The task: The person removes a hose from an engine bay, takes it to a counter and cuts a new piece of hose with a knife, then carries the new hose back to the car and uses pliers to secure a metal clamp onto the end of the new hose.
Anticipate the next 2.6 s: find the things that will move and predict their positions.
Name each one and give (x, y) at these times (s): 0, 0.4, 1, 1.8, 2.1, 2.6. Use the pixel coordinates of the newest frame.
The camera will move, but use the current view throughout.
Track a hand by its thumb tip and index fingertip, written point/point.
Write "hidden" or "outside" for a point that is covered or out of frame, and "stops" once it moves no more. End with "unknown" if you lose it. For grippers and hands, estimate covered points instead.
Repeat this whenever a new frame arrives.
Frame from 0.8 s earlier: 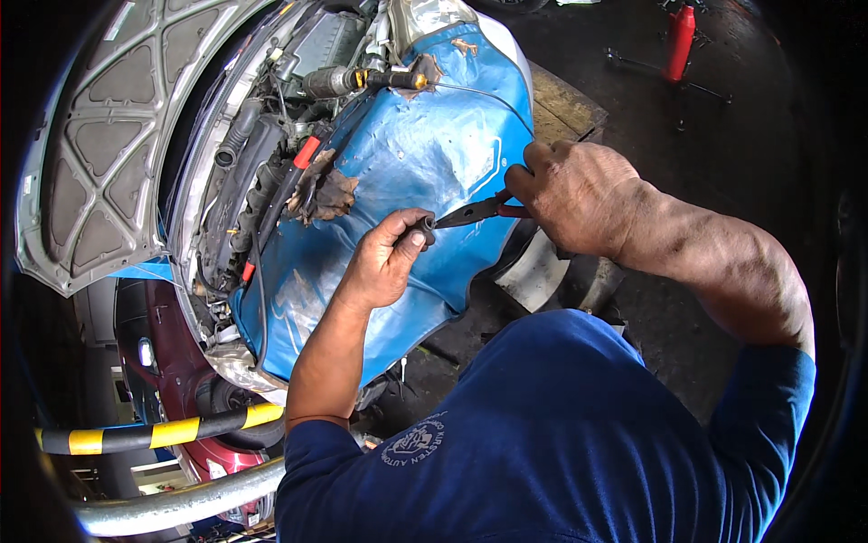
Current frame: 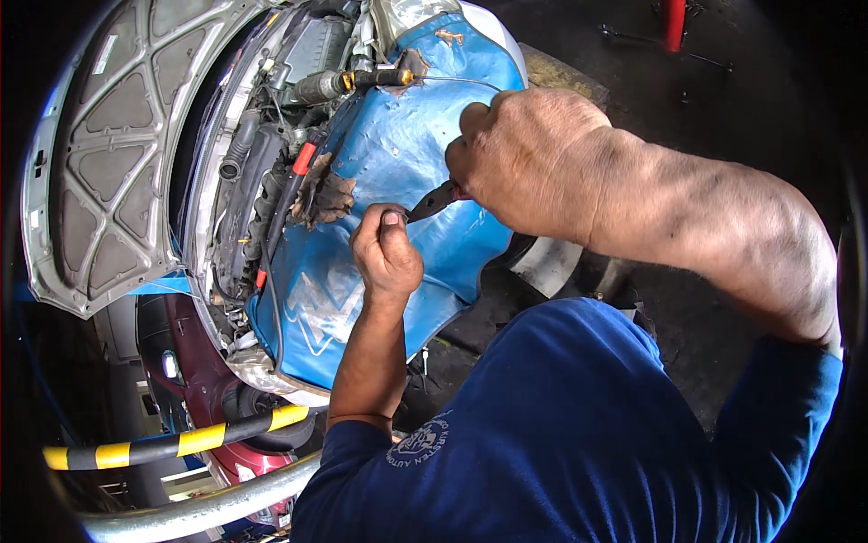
red-handled needle-nose pliers: (445, 195) (462, 200) (457, 206) (463, 214) (468, 213) (460, 224)
short black rubber hose: (396, 217) (395, 229) (391, 240) (401, 248) (408, 242) (407, 258)
left hand: (393, 210)/(404, 213) (387, 229)/(393, 208) (392, 239)/(400, 217) (406, 255)/(400, 238) (405, 249)/(393, 230) (410, 261)/(403, 272)
right hand: (508, 174)/(502, 155) (530, 179)/(513, 159) (530, 187)/(517, 169) (520, 197)/(504, 162) (531, 198)/(512, 165) (499, 207)/(497, 174)

